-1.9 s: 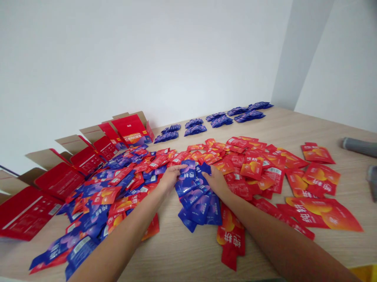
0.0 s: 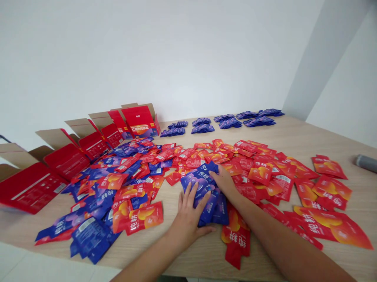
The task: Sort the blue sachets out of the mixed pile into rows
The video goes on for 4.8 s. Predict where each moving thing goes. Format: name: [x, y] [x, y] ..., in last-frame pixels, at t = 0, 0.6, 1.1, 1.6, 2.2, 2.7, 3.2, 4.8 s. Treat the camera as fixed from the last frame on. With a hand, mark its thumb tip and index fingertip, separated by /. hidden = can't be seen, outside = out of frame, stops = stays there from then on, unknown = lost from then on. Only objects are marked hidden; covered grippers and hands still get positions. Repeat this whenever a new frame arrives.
stack of blue sachets: [206, 194] [204, 187] [202, 189] [198, 189] [187, 194] [179, 193] [187, 191] [184, 201]
left hand: [211, 229]/[209, 191] [199, 186]/[190, 167] [200, 178]/[194, 166] [194, 180]/[190, 176] [181, 185]/[183, 177] [177, 195]/[172, 184] [188, 206]/[178, 179] [188, 224]/[172, 186]
right hand: [210, 171]/[210, 170] [205, 171]/[205, 169] [205, 173]/[210, 168] [205, 174]/[209, 167] [195, 174]/[193, 164] [188, 179]/[183, 166] unknown

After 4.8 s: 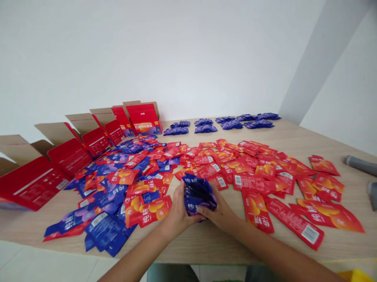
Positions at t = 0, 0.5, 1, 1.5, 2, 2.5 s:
stack of blue sachets: [199, 196] [199, 198] [200, 201] [200, 201] [198, 201] [204, 190]
left hand: [202, 217]/[185, 181] [206, 217]/[192, 184] [204, 220]/[195, 190] [208, 222]/[197, 184] [205, 218]/[188, 178] unknown
right hand: [197, 208]/[199, 186] [204, 194]/[200, 180] [214, 196]/[210, 192] [211, 185]/[208, 179] [210, 196]/[201, 177] [199, 194]/[206, 178]

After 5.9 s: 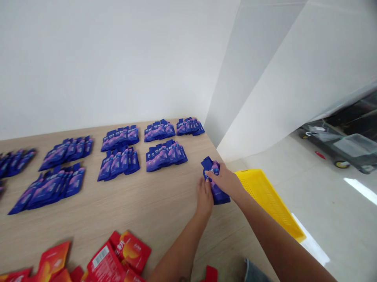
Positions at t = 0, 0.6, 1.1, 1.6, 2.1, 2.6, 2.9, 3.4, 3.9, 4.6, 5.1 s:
stack of blue sachets: [216, 180] [210, 184] [212, 179] [209, 155] [203, 150] [200, 149] stops
right hand: [207, 171]/[216, 165] [205, 175]/[210, 165] [221, 175]/[218, 168] [223, 154]/[218, 151] [219, 151]/[214, 148] [216, 148]/[215, 144] [216, 149]/[214, 145] stops

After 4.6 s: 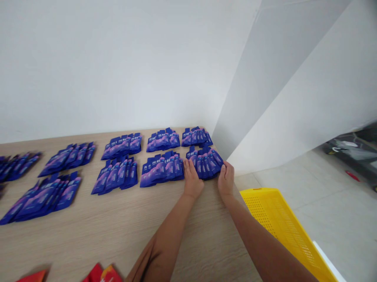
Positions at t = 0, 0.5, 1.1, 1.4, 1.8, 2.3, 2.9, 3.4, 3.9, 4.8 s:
blue sachet: hidden hidden hidden hidden hidden hidden [200, 161] [199, 155] [215, 160] [215, 159]
left hand: [196, 180]/[191, 159] [198, 180]/[193, 161] [206, 179]/[195, 163] [205, 177]/[196, 161] [204, 180]/[194, 164] [194, 181]/[192, 165] [196, 178]/[195, 165] [195, 178]/[192, 165] [194, 180]/[193, 165] [193, 181]/[193, 165]
right hand: [225, 166]/[222, 161] [224, 166]/[222, 162] [225, 168]/[223, 164] [225, 169]/[221, 163] [226, 169]/[225, 162] [225, 168]/[222, 163] [201, 164]/[202, 164] [206, 155]/[205, 159] [221, 159]/[220, 163] [223, 162]/[221, 166]

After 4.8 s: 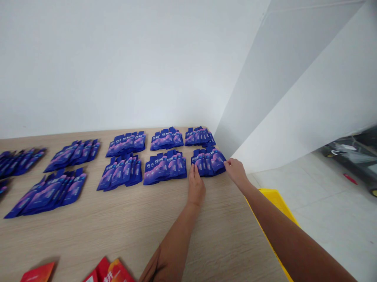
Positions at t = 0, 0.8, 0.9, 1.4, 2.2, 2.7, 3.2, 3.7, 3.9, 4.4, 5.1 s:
blue sachet: hidden hidden hidden hidden [200, 159] [227, 154] [220, 160] [222, 161] [222, 161] [222, 161] hidden
left hand: [196, 180]/[197, 164] [203, 178]/[198, 164] [203, 177]/[198, 165] [203, 176]/[198, 164] [201, 176]/[198, 164] [200, 176]/[198, 164] [200, 177]/[199, 164] [199, 177]/[199, 165] [198, 177]/[199, 165] [197, 179]/[197, 164] [200, 176]/[199, 164]
right hand: [226, 162]/[224, 166] [226, 165]/[225, 169] [226, 166]/[225, 170] [223, 166]/[223, 171] [200, 163]/[202, 167] [235, 155]/[232, 159] [227, 160]/[225, 164] [231, 165]/[229, 164] [231, 190]/[230, 185] [227, 215]/[223, 209] [202, 168]/[202, 163]

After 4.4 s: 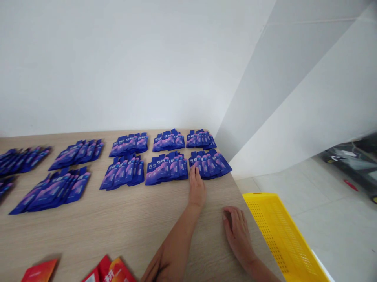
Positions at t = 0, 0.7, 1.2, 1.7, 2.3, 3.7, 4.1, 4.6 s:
blue sachet: hidden [201, 162] [223, 159] [219, 163] [222, 164] hidden hidden hidden
right hand: [226, 217]/[223, 210] [203, 170]/[203, 165] [232, 162]/[229, 162] [226, 167]/[223, 167] [232, 178]/[231, 177] [227, 168]/[225, 171] [223, 167]/[222, 170] [230, 180]/[230, 182]

